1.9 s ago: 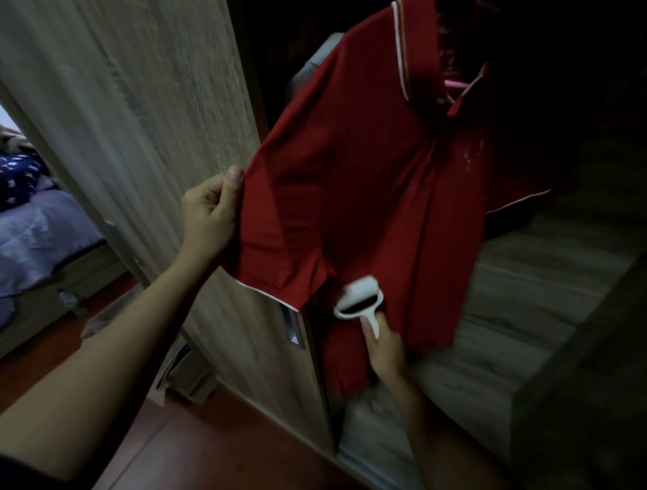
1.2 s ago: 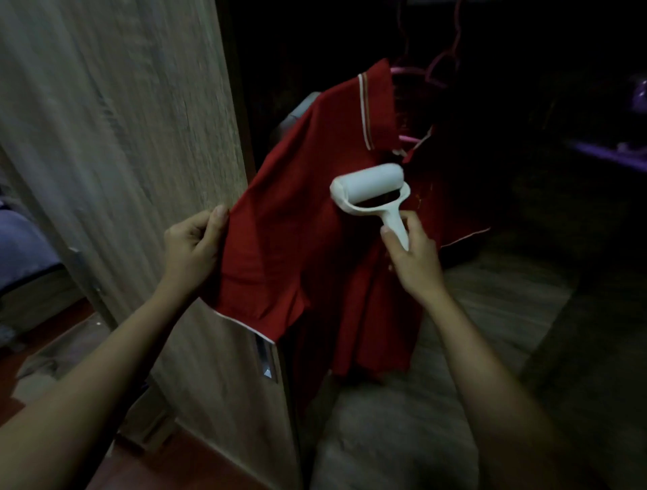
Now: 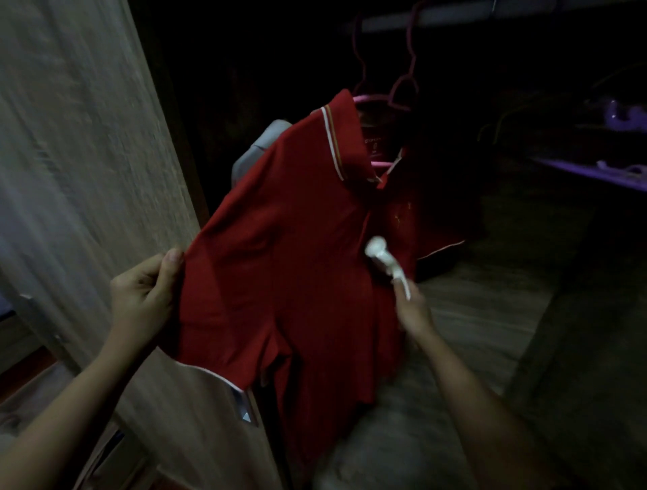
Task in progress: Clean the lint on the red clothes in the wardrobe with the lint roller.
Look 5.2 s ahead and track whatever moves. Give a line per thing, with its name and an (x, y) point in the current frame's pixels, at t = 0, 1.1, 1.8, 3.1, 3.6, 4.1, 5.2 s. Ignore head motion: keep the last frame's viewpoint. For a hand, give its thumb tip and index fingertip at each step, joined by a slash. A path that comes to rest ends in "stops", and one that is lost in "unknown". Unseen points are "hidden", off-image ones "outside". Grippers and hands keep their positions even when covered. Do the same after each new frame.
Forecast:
white lint roller: (385, 259) (386, 266) (360, 251) (264, 279) (303, 315) (390, 297) hidden
red polo shirt with white trim: (318, 258) (311, 256) (318, 238) (321, 241) (316, 259) (348, 259) (373, 301)
left hand: (177, 252)/(177, 292) (176, 252)/(173, 292) (175, 252)/(175, 292) (174, 250)/(184, 285) (176, 250)/(185, 284) (292, 353)/(267, 364) outside
right hand: (400, 273)/(394, 277) (395, 282)/(390, 280) (377, 273)/(371, 271) (288, 307)/(284, 302) (322, 342)/(323, 329) (410, 326)/(408, 313) unknown

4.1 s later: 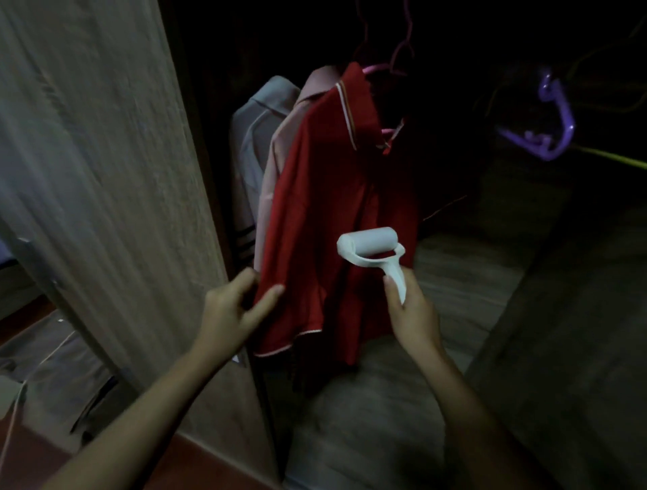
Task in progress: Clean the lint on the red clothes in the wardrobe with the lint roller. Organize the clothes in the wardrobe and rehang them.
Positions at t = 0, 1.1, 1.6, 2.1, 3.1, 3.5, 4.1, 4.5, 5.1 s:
white lint roller: (374, 253) outside hidden hidden hidden hidden hidden hidden hidden
red polo shirt with white trim: (339, 217) (398, 110) stops
left hand: (281, 290)/(258, 301) outside unknown

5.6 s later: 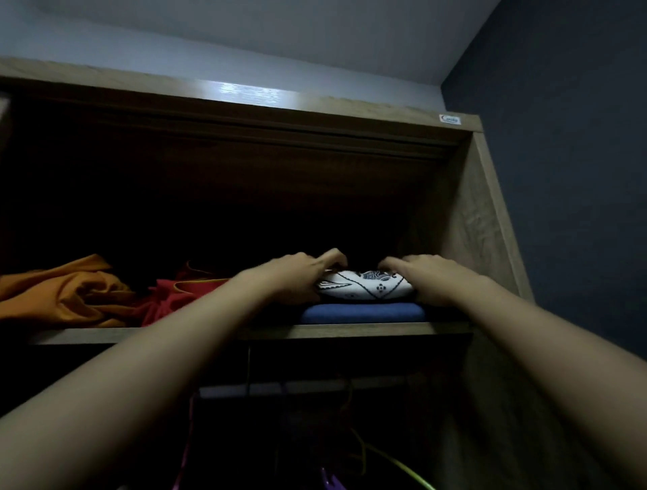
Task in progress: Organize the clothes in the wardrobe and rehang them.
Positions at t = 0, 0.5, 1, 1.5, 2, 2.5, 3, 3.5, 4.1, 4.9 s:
black-and-white patterned cloth: (364, 285) (341, 292) (362, 299) stops
red polo shirt with yellow trim: (177, 297) (177, 297) (197, 302) (216, 276) (200, 254) hidden hidden hidden hidden hidden
left hand: (324, 294)/(344, 268) (313, 256)/(324, 254) (215, 311)/(228, 276) (214, 261)/(219, 248) (185, 240)/(183, 214) outside/(41, 309) unknown
right hand: (406, 293)/(380, 270) (392, 305)/(365, 293) (291, 360)/(279, 278) (296, 346)/(286, 293) (302, 341)/(280, 281) outside/(198, 241) unknown

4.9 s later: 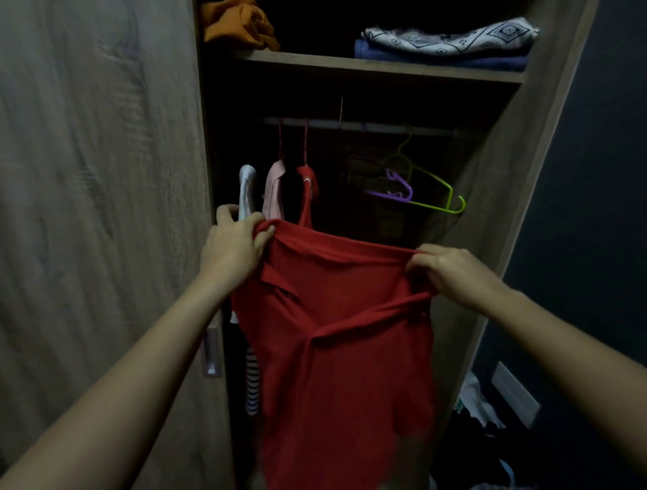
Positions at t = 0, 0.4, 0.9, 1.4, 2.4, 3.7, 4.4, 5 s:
red polo shirt with yellow trim: (344, 359) (349, 344) (451, 310) (456, 275) (419, 328) (401, 430) (313, 403) (293, 383)
purple plastic hanger: (392, 186) (392, 186) (392, 186) (398, 192) (352, 263) (341, 267) (353, 267) (328, 256)
left hand: (270, 224)/(263, 222) (290, 227)/(286, 226) (379, 202)/(369, 198) (403, 168)/(381, 175) (339, 280)/(341, 288) (311, 369)/(325, 346) (293, 288)/(284, 256) (256, 262)/(268, 254)
right hand: (423, 276)/(400, 267) (461, 263)/(422, 253) (459, 224)/(446, 208) (470, 224)/(457, 205) (435, 268)/(435, 247) (369, 247)/(391, 244) (364, 268)/(382, 270) (411, 264)/(401, 273)

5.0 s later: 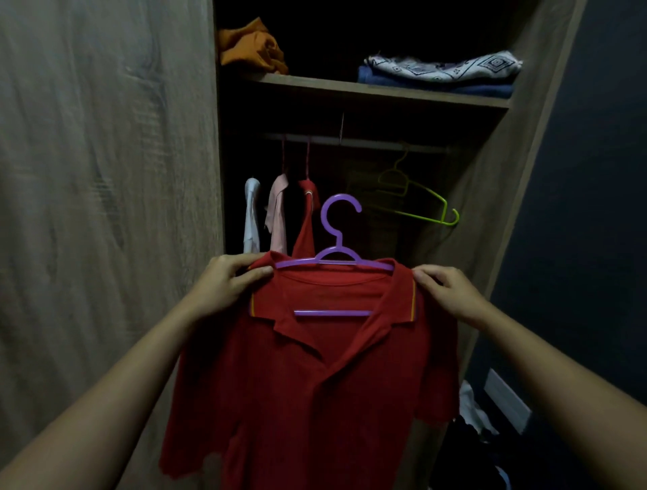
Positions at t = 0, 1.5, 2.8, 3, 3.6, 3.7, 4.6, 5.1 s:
red polo shirt with yellow trim: (323, 379) (437, 254) (385, 211) stops
purple plastic hanger: (337, 265) (394, 209) hidden hidden hidden hidden hidden hidden
orange shirt: (252, 49) (252, 49) (252, 49) (252, 49) (310, 60) (316, 58) (325, 230) (315, 264)
left hand: (270, 271)/(282, 263) (332, 213)/(304, 193) (342, 120)/(335, 111) (312, 49)/(301, 7) (313, 77)/(313, 37) (308, 78)/(316, 37) (311, 162)/(293, 131) (273, 178)/(279, 197)
right hand: (414, 272)/(405, 281) (398, 231)/(393, 231) (357, 157)/(357, 129) (363, 123)/(368, 80) (361, 126)/(367, 74) (360, 122)/(369, 67) (353, 156)/(342, 160) (369, 199)/(356, 200)

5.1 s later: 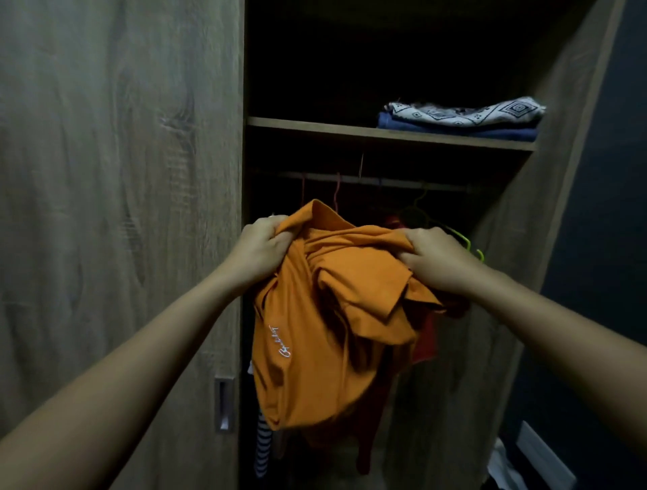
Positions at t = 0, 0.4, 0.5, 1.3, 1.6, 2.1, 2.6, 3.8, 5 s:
orange shirt: (334, 313) (320, 344) (332, 352) (342, 407) (394, 430) (354, 404) (346, 433) (295, 470) (337, 486)
left hand: (294, 224)/(299, 244) (296, 241)/(286, 238) (294, 241)/(287, 236) (308, 259)/(312, 257) (292, 276)/(278, 298) (262, 230)/(262, 249) (251, 275)/(239, 277) (333, 320)/(347, 328) (275, 340)/(297, 335)
right hand: (391, 248)/(377, 247) (419, 245)/(417, 253) (413, 265)/(414, 260) (397, 310)/(392, 319) (394, 295)/(399, 312) (455, 320)/(441, 309) (414, 296)/(410, 316) (335, 409)/(333, 401) (414, 356)/(388, 348)

